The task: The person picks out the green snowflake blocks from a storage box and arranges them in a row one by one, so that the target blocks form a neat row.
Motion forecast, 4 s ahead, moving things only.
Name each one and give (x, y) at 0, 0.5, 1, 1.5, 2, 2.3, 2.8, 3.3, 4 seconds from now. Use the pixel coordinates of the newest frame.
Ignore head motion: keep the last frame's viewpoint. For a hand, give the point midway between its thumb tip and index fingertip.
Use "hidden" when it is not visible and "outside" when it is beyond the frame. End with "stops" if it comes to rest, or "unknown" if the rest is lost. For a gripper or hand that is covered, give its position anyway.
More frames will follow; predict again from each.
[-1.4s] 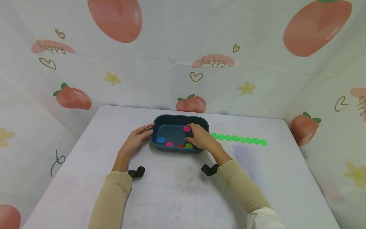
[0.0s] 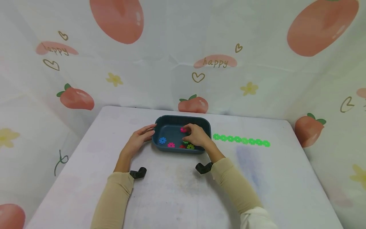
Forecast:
green snowflake block: (186, 141) (185, 140) (183, 138) (183, 133) (189, 124) (194, 122) (204, 122) (213, 124) (229, 127)
right hand: (180, 134) (181, 139) (180, 139) (180, 132) (186, 124) (192, 121) (203, 121) (212, 122) (229, 126)

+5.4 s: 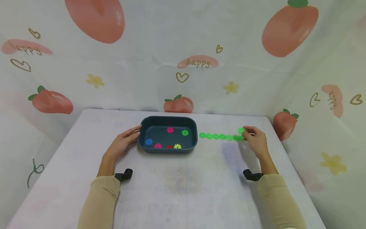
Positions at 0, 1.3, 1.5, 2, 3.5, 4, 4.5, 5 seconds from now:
green snowflake block: (241, 131) (257, 139) (256, 138) hidden (257, 139) stops
right hand: (243, 130) (259, 138) (259, 138) (257, 130) (213, 121) unknown

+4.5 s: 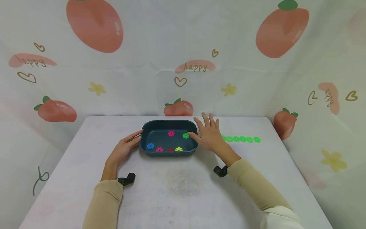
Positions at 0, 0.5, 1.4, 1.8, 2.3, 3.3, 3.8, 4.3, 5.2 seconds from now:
green snowflake block: (186, 135) (186, 135) hidden hidden (175, 139) (169, 143) (169, 142) (169, 142) (168, 131)

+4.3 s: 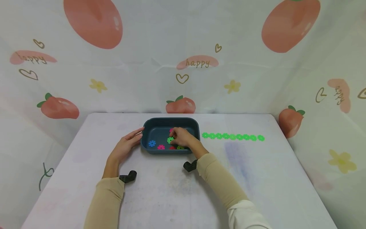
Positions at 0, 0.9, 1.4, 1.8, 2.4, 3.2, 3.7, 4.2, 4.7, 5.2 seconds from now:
green snowflake block: (170, 140) (169, 129) (177, 124) (189, 124) (202, 128) (223, 129) (235, 128) (252, 129) (267, 133) (268, 136)
right hand: (168, 141) (167, 128) (176, 123) (188, 123) (201, 126) (223, 128) (237, 127) (255, 129) (268, 132) (271, 136)

